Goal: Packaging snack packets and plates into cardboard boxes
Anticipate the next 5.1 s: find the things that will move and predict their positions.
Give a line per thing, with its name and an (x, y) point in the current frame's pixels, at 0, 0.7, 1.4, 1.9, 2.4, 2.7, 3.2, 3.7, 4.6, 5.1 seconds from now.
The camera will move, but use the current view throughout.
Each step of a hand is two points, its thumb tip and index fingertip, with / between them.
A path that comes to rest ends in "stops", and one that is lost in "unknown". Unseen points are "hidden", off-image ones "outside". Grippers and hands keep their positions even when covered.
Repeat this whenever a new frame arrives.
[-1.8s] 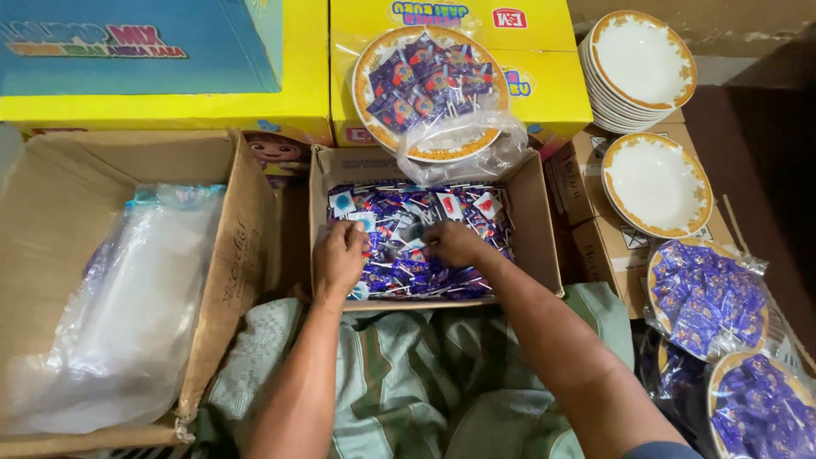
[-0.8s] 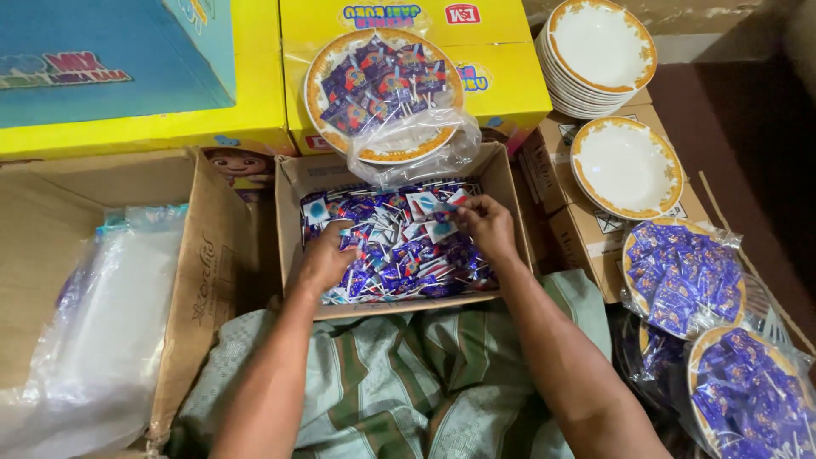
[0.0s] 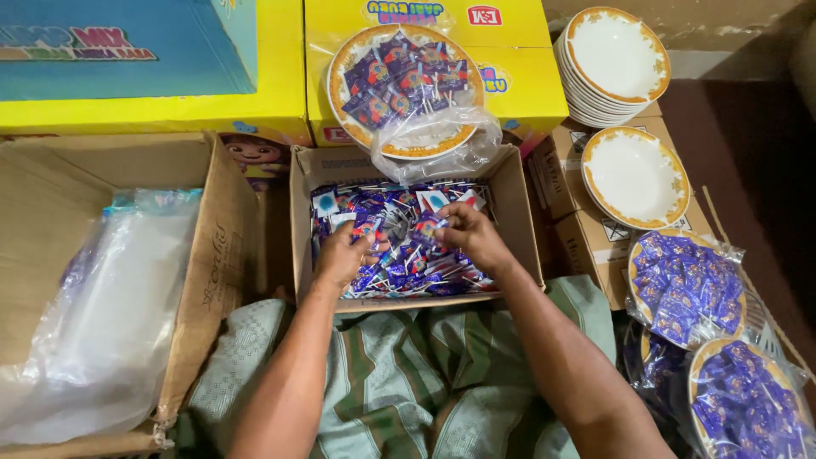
bunch of purple lollipop packets: (370, 233) (362, 229) (376, 225) (372, 227) (368, 232) (365, 223) (359, 219) (349, 214) (339, 206) (339, 209)
left hand: (374, 235)/(370, 226) (359, 226)/(352, 219) (376, 234)/(374, 226) (363, 232)/(355, 234) (362, 230)/(354, 234) (353, 225)/(345, 227) (361, 223)/(349, 221) (354, 222)/(344, 219) (346, 213)/(332, 206) (355, 217)/(339, 205)
right hand: (435, 233)/(439, 215) (442, 247)/(441, 232) (381, 252)/(392, 214) (478, 230)/(481, 224) (484, 238)/(484, 244) (433, 211)/(448, 190) (380, 221)/(391, 212) (462, 224)/(467, 231) (366, 246)/(364, 244) (350, 241)/(344, 246)

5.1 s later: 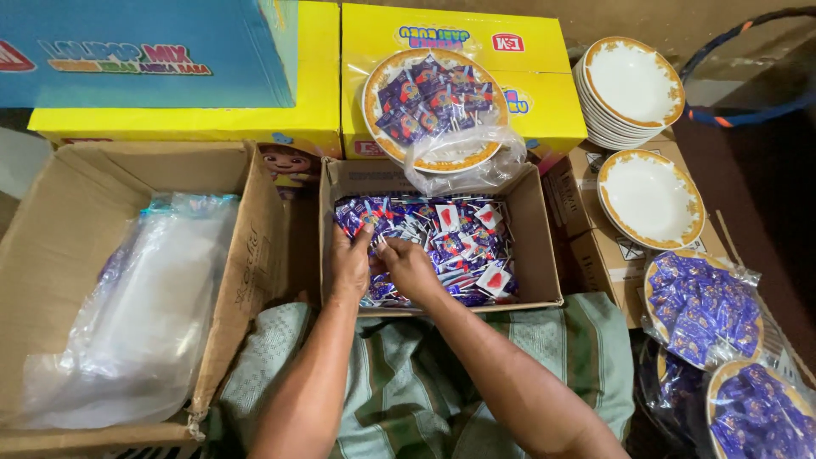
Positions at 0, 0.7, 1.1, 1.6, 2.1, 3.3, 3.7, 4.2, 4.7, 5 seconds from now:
bunch of purple lollipop packets: (362, 218) (395, 230) (455, 237) (478, 176) (443, 125) (444, 113) stops
white packet with blue lollipop: hidden hidden hidden hidden hidden (366, 236) (355, 233) (352, 227) (371, 231) (418, 266)
left hand: (379, 226)/(363, 214) (398, 232)/(390, 226) (397, 236)/(398, 236) (407, 242)/(399, 241) (418, 155)/(404, 148) (339, 211)/(339, 208) (326, 216)/(332, 220) (338, 219)/(340, 219) (369, 228)/(367, 228) (409, 258)/(411, 236)
right hand: (373, 248)/(366, 254) (407, 253)/(404, 270) (463, 259)/(458, 277) (489, 204)/(481, 218) (444, 142)/(438, 155) (443, 232)/(445, 238) (375, 263)/(364, 237) (370, 251)/(378, 255) (422, 254)/(420, 240) (428, 249)/(427, 242)

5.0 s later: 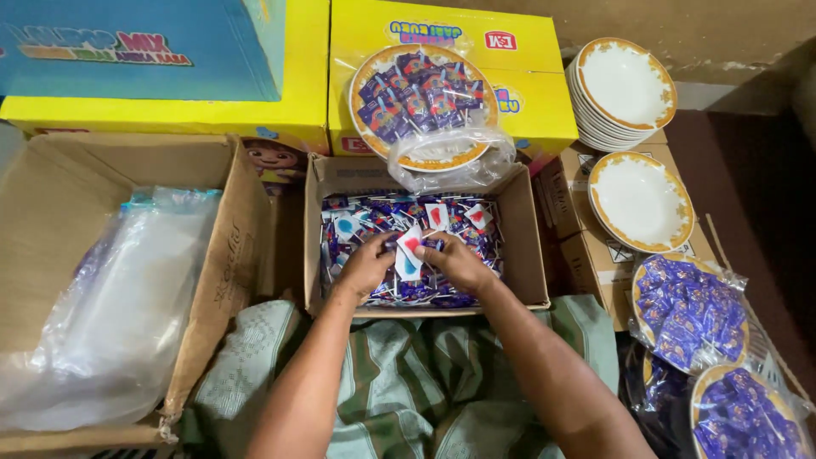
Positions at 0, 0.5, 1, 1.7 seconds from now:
white packet with blue lollipop: (405, 264) (415, 276) (407, 272) (394, 245)
white packet with red lollipop: (412, 244) (408, 244) (424, 249) (451, 232)
left hand: (396, 256)/(399, 234) (413, 271)/(400, 239) (400, 268)/(399, 237) (384, 241)/(379, 233)
right hand: (415, 247)/(415, 240) (414, 250)/(416, 244) (420, 246)/(423, 238) (474, 232)/(482, 220)

